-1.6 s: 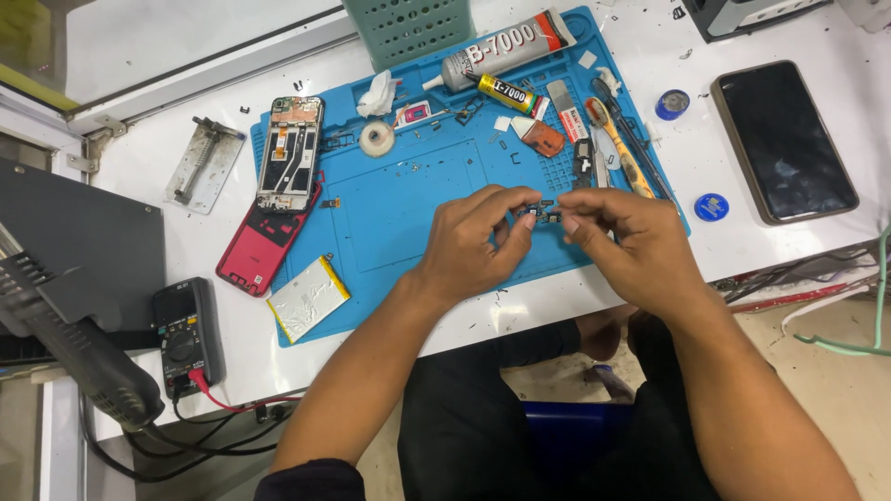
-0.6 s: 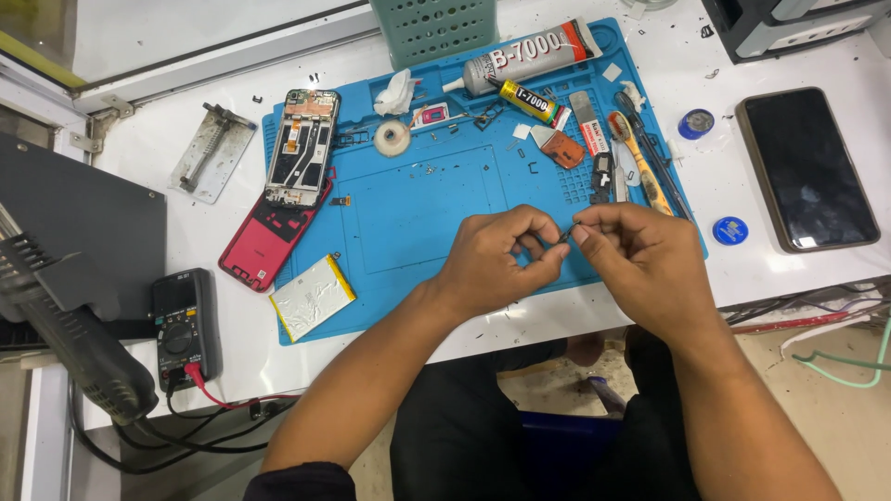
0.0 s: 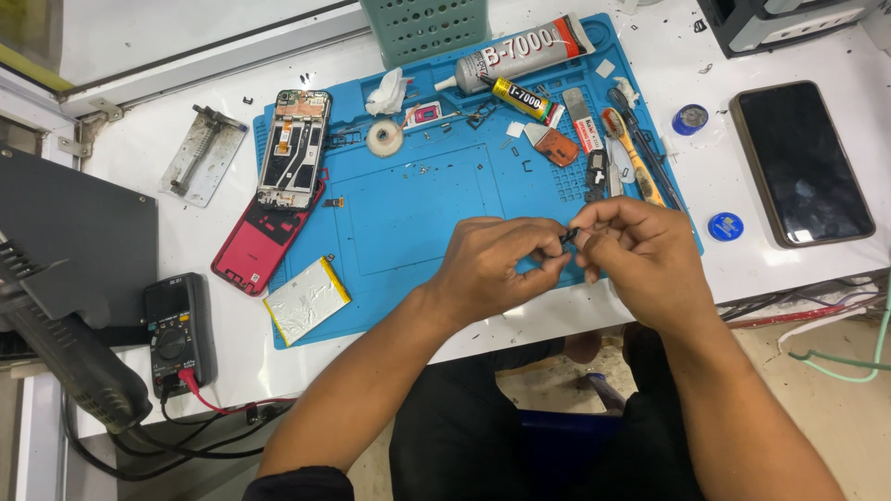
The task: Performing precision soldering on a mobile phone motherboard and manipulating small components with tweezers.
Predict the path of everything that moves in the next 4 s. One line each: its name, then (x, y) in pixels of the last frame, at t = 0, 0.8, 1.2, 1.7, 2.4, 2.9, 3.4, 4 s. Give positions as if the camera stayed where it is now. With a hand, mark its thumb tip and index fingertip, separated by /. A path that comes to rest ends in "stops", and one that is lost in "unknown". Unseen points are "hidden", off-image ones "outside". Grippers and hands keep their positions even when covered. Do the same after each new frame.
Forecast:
small dark circuit board: (567, 237) (567, 233) (569, 236) (566, 236) (535, 225) (540, 212) (558, 216) (553, 219)
left hand: (564, 248)/(555, 253) (566, 249)/(554, 248) (566, 248)/(556, 248) (550, 234)/(559, 216) (522, 204)/(541, 208) (525, 200)/(537, 196) (547, 218)/(549, 204) (543, 219)/(553, 202)
right hand: (589, 240)/(576, 227) (585, 233)/(574, 230) (587, 229)/(574, 233) (590, 233)/(580, 232) (561, 450)/(577, 456) (633, 358)/(649, 344) (592, 351)/(580, 369) (576, 218)/(571, 214)

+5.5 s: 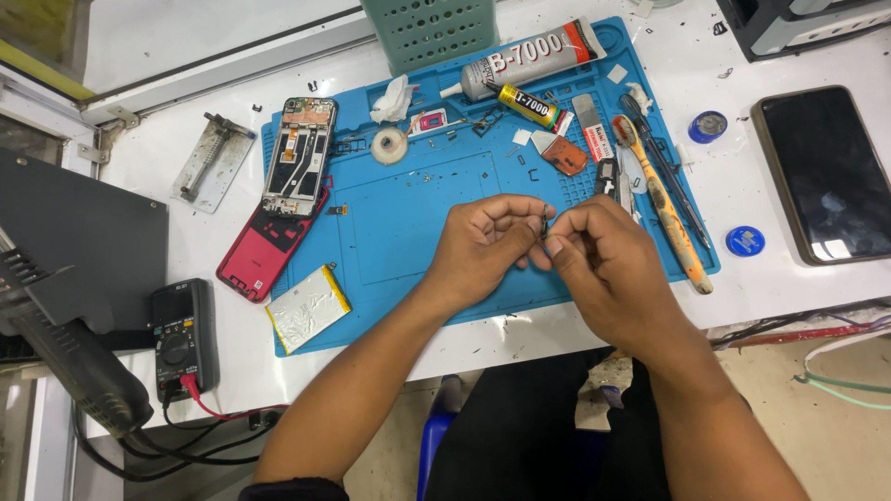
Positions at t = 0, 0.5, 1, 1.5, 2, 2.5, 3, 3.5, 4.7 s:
small dark circuit board: (546, 228) (541, 216) (541, 210) (546, 209) (547, 222) stops
left hand: (536, 227)/(550, 213) (533, 237)/(558, 224) (529, 233)/(559, 235) (543, 230)/(555, 230) (554, 240)/(544, 242) (554, 243)/(545, 244) (549, 243)/(554, 234) (550, 241)/(555, 233) (549, 234)/(543, 228)
right hand: (557, 235)/(553, 240) (557, 228)/(556, 225) (560, 223)/(555, 216) (558, 218)/(551, 214) (559, 226)/(552, 226) (559, 228)/(550, 229) (561, 226)/(557, 227) (551, 222)/(553, 226) (562, 224)/(562, 236)

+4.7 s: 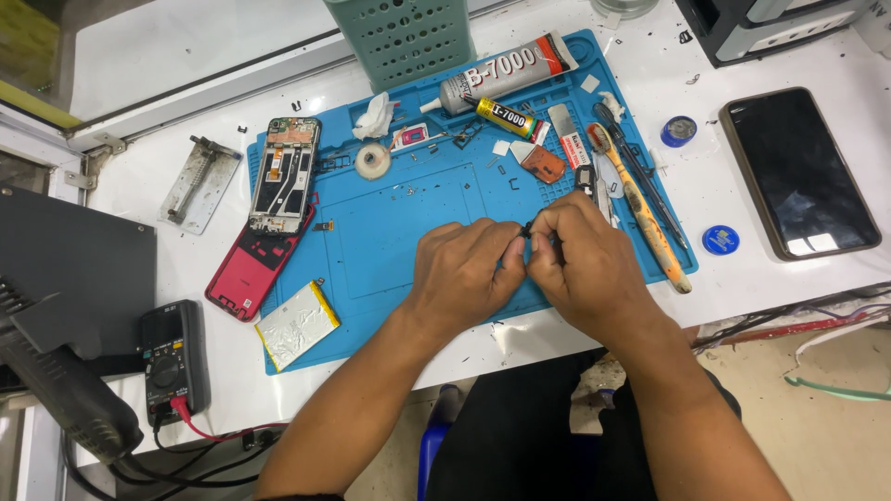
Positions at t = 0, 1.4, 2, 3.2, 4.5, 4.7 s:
small dark circuit board: (526, 231) (527, 261) (520, 268) (528, 224) (538, 235) (541, 238)
left hand: (528, 241)/(523, 235) (515, 229)/(528, 261) (524, 236)/(527, 280) (523, 233)/(529, 224) (521, 238)/(531, 229) (523, 239)/(536, 233)
right hand: (540, 231)/(541, 243) (556, 266)/(545, 278) (572, 255)/(560, 255) (552, 474)/(555, 484) (568, 244)/(564, 236) (567, 242)/(561, 239)

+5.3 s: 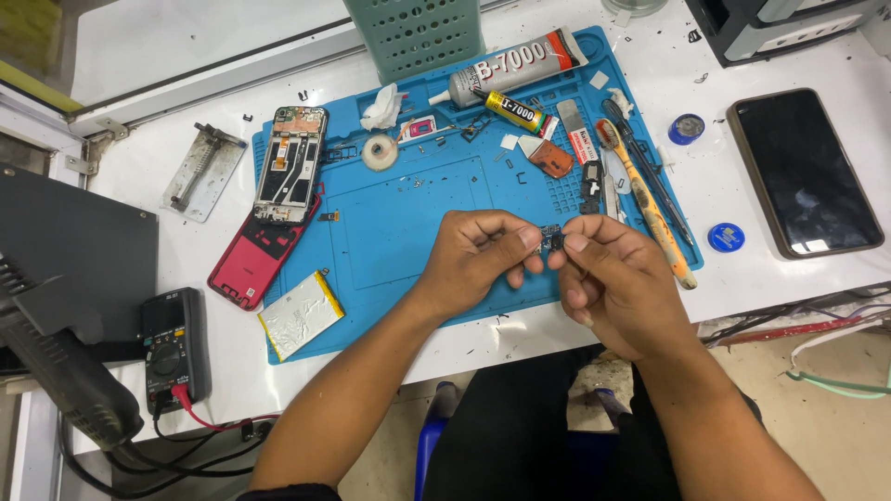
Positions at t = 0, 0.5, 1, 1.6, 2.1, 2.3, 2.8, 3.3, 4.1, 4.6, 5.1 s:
small dark circuit board: (550, 239) (553, 237) (552, 244) (547, 229) (556, 229) (563, 232) (560, 219) (558, 226) (555, 225) (539, 223) (547, 232)
left hand: (534, 233)/(545, 245) (541, 228)/(544, 212) (545, 247)/(560, 248) (543, 241)/(552, 242) (551, 244)/(558, 232) (545, 235)/(551, 212) (538, 230)/(538, 217) (553, 249)/(550, 209) (548, 240)/(546, 206) (541, 230)/(543, 203) (551, 243)/(556, 218)
right hand: (575, 238)/(562, 237) (572, 249)/(566, 238) (570, 236)/(564, 232) (561, 244)/(553, 217) (578, 239)/(562, 216) (586, 235)/(568, 214) (586, 232)/(576, 204) (589, 229)/(581, 210) (585, 233)/(577, 215) (563, 244)/(565, 230) (564, 234)/(560, 233)

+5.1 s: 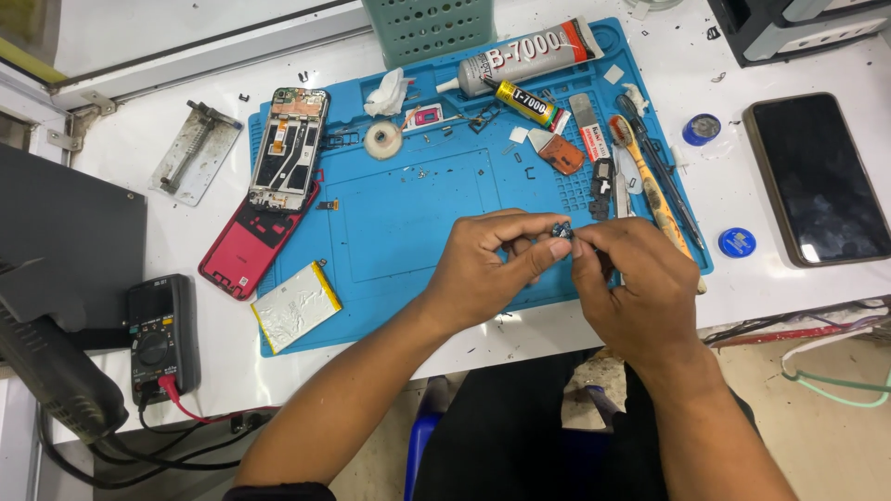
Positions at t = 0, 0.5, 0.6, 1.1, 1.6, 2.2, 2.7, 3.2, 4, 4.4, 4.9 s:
small dark circuit board: (560, 232) (561, 234) (562, 233) (563, 228) (565, 233) (560, 238) (541, 212) stops
silver metal tweezers: (621, 198) (621, 198) (621, 198) (621, 198) (621, 198) (621, 198) (621, 198) (621, 198) (625, 181) (631, 185) (642, 188)
left hand: (564, 244)/(569, 218) (564, 246)/(570, 224) (563, 243)/(569, 225) (558, 239)/(563, 222) (564, 240)/(566, 226) (553, 230)/(567, 242) (537, 217)/(547, 217) (543, 217)/(544, 206) stops
right hand: (578, 236)/(573, 234) (572, 239)/(565, 245) (571, 240)/(565, 245) (569, 238)/(574, 244) (571, 242)/(573, 253) (576, 258)/(565, 267) (698, 243)/(685, 258) (606, 212)/(630, 198) (625, 201)/(635, 196) (637, 204)/(641, 201) (629, 207)/(635, 204)

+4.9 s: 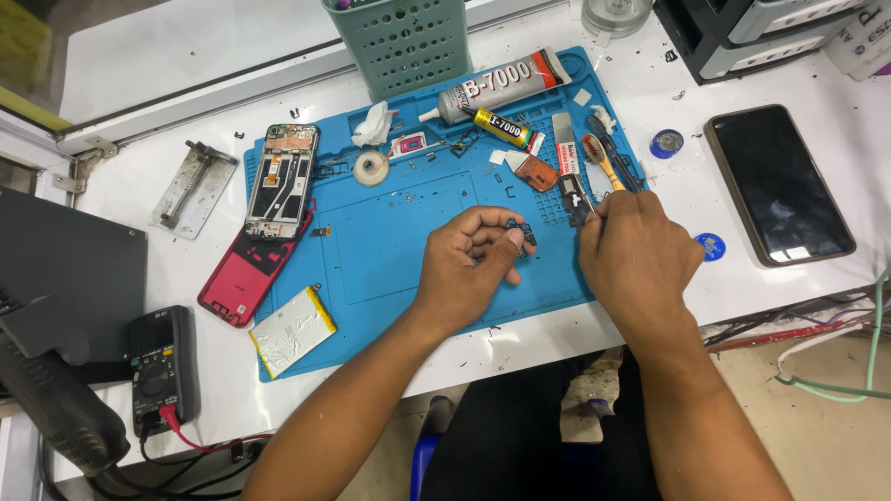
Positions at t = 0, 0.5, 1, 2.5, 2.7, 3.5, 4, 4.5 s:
small dark circuit board: (521, 232) (514, 225) (505, 224) (516, 235) stops
silver metal tweezers: (592, 202) (604, 239) (556, 245) (544, 251) (542, 251) stops
left hand: (518, 232)/(525, 222) (510, 221)/(516, 213) (503, 217)/(505, 214) (524, 232)/(520, 218) (523, 232)/(522, 222) (522, 234)/(522, 223) (520, 225)/(526, 240) (516, 231)/(521, 258)
right hand: (604, 219)/(610, 216) (636, 211)/(624, 212) (561, 259)/(544, 240) (543, 267)/(534, 244) (542, 265)/(533, 242) stops

